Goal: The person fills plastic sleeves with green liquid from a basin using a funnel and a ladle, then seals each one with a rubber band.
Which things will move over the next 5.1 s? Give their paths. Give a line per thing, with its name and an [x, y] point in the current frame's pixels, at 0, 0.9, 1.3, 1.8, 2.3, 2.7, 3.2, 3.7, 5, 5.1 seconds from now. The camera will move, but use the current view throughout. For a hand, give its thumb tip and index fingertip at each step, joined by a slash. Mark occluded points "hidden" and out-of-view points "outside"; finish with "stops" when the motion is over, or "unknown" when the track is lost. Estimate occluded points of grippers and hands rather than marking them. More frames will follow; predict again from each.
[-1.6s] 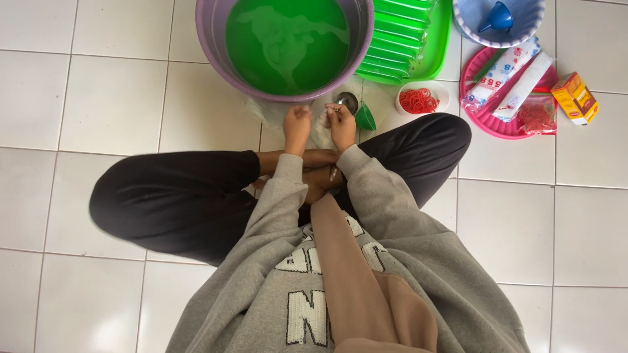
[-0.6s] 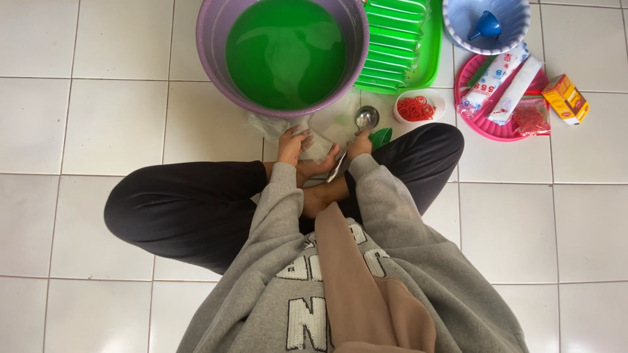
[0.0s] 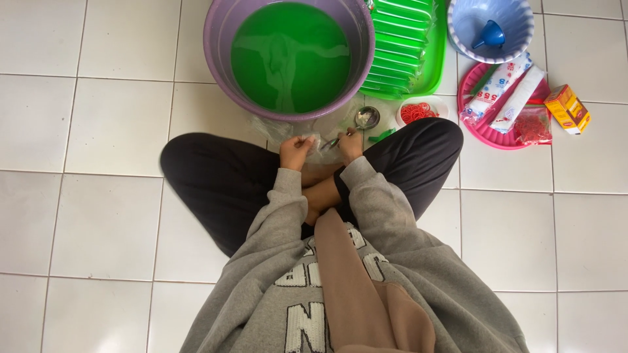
green plastic funnel: [383, 136] [383, 136] [383, 136] [383, 136] [383, 136] [383, 136] [380, 133] [369, 71] [325, 98] [321, 96]
metal ladle: [353, 128] [352, 40] stops
clear plastic sleeve: [312, 143] [328, 118] [324, 133] [322, 127] [387, 105] [350, 126] [322, 122] [297, 101] hidden hidden
left hand: [312, 137]/[311, 140] [324, 143]/[315, 125] [311, 136]/[313, 140] [324, 132]/[319, 121] [281, 131]/[277, 134] [336, 127]/[331, 104] [323, 117]/[335, 111] [306, 102]/[298, 85] [318, 110]/[290, 69] [314, 112]/[302, 78]
right hand: [340, 133]/[350, 129] [327, 124]/[328, 125] [336, 117]/[332, 126] [319, 128]/[328, 133] [393, 107]/[391, 108] [347, 137]/[346, 132] [389, 131]/[391, 134] [374, 87]/[381, 84] [334, 108]/[328, 108] [343, 108]/[342, 97]

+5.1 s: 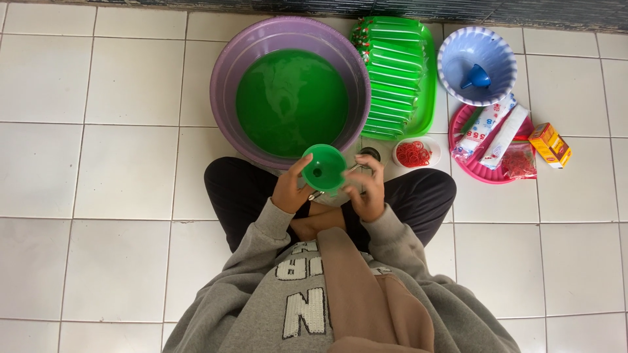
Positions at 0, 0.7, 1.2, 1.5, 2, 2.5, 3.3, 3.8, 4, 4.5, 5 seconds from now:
green plastic funnel: [323, 168] [284, 158] [287, 157] [278, 152] [246, 111] [240, 115] [246, 120] [244, 118] [240, 117] [232, 115] [232, 116]
metal ladle: [367, 157] [365, 164] [383, 115] [313, 121] [312, 104] [318, 72] [304, 141] [277, 109] [281, 88] [312, 68] [325, 118]
clear plastic sleeve: hidden [288, 182] [292, 178] [287, 176] [263, 138] [257, 138] hidden hidden hidden hidden hidden
left hand: [316, 180]/[306, 154] [292, 173]/[275, 146] [293, 172]/[277, 146] [292, 165]/[270, 141] [254, 124]/[231, 108] [251, 130]/[226, 114] [252, 129]/[232, 112] [252, 130]/[230, 113] [249, 129]/[228, 112] [241, 128]/[219, 111] [241, 127]/[219, 110]
right hand: [344, 187]/[343, 175] [349, 186]/[347, 180] [370, 165]/[374, 144] [336, 143]/[341, 140] [330, 113]/[327, 107] [330, 90]/[325, 80] [324, 147]/[309, 142] [293, 121]/[281, 111] [295, 102]/[284, 91] [330, 88]/[324, 76] [337, 127]/[337, 132]

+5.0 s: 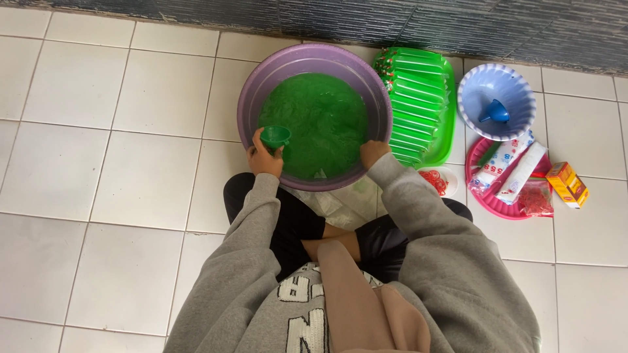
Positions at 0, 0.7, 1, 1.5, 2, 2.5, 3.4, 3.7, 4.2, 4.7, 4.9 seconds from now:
green plastic funnel: [276, 137] [274, 137] [274, 135] [259, 136] [227, 120] [224, 119] [236, 115] [236, 115] [239, 115] [242, 137] [263, 154]
metal ladle: [357, 143] [305, 120] [342, 99] [358, 142] [317, 159] [343, 116] [335, 170] [333, 152] [350, 103] [346, 134] [348, 163]
clear plastic sleeve: hidden hidden hidden [283, 152] [268, 138] [268, 129] [264, 142] [264, 141] [264, 145] [265, 149] [286, 169]
left hand: [280, 147]/[262, 130] [278, 147]/[260, 131] [279, 146]/[261, 129] [276, 139]/[245, 132] [244, 120]/[205, 123] [234, 130]/[203, 127] [242, 130]/[221, 112] [241, 128]/[219, 111] [244, 128]/[221, 111] [258, 137]/[226, 137] [282, 159]/[247, 150]
right hand: [369, 153]/[368, 158] [315, 135]/[308, 123] [349, 111]/[347, 105] [372, 153]/[371, 159] [325, 166]/[328, 168] [352, 130]/[348, 119] [342, 174]/[346, 175] [345, 158]/[346, 162] [358, 109]/[360, 116] [362, 149]/[356, 140] [363, 169]/[361, 167]

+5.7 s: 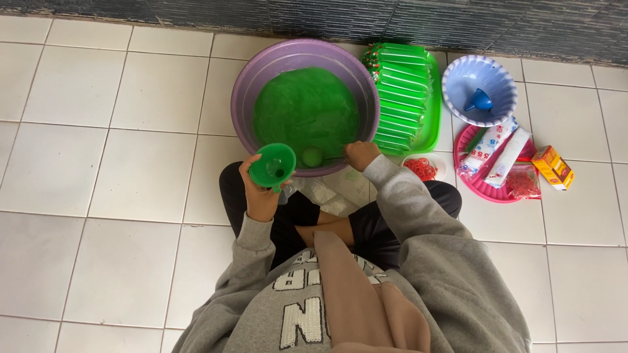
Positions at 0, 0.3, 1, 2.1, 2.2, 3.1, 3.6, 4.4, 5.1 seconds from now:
green plastic funnel: [273, 166] [274, 157] [300, 165] [302, 127] [300, 124] [251, 136] [276, 172] [313, 176] [324, 195]
metal ladle: [329, 158] [328, 127] [327, 143] [337, 115] [336, 116] [362, 108] [308, 147] [342, 94] [296, 150]
clear plastic sleeve: [284, 195] [285, 190] [293, 201] [300, 154] [296, 156] [287, 150] hidden hidden hidden
left hand: [285, 178]/[257, 156] [289, 174]/[264, 151] [304, 178]/[289, 149] [306, 134]/[283, 100] [301, 131]/[281, 101] [264, 140]/[226, 118] [280, 186]/[251, 150] [314, 182]/[309, 150] [325, 202]/[321, 168]
right hand: [347, 158]/[350, 156] [348, 134]/[348, 131] [348, 143]/[350, 143] [381, 135]/[384, 125] [382, 134]/[385, 126] [391, 133]/[389, 123] [329, 156]/[326, 153] [351, 98]/[349, 103] [301, 154]/[304, 155]

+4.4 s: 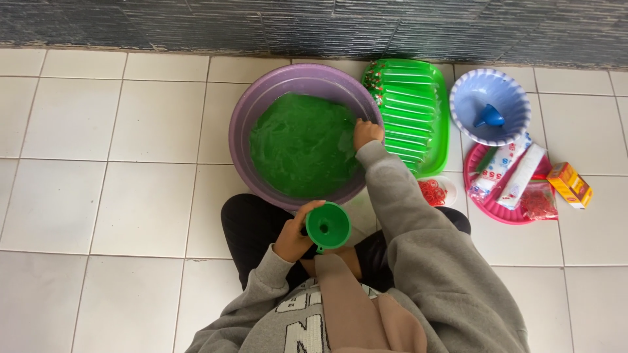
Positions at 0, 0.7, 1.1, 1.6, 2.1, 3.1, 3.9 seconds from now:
green plastic funnel: [328, 227] [340, 249] [324, 230] [324, 233] [322, 225] [344, 250] [345, 257]
metal ladle: [351, 119] [305, 179] [308, 128] [349, 121] [311, 117] [334, 181] [355, 180]
left hand: [329, 232]/[323, 199] [342, 255]/[336, 221] [326, 236]/[317, 203] [325, 240]/[319, 208] [322, 231]/[314, 198] [344, 257]/[339, 223] [347, 263]/[341, 229]
right hand: [361, 123]/[359, 127] [311, 184]/[314, 185] [313, 134]/[313, 137] [358, 127]/[357, 127] [316, 129]/[316, 124] [358, 178]/[352, 180] [378, 185]/[372, 180]

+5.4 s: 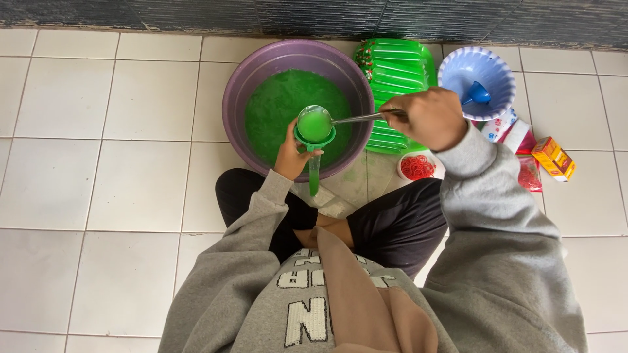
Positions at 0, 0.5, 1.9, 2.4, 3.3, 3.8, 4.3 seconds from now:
green plastic funnel: [314, 136] [311, 135] [324, 197] [345, 215] [346, 192] [366, 172] [379, 167]
metal ladle: [348, 120] [350, 123] [316, 127] [377, 151] [363, 183] stops
left hand: [321, 151]/[300, 117] [320, 150]/[298, 111] [327, 205]/[318, 169] [347, 218]/[347, 195] [341, 192]/[339, 198] [347, 180]/[355, 175] [355, 187]/[355, 168]
right hand: [391, 117]/[390, 113] [396, 122]/[395, 117] [342, 141]/[340, 133] [374, 190]/[378, 185] [374, 200]/[374, 199] [391, 182]/[387, 182] [391, 167]/[395, 164]

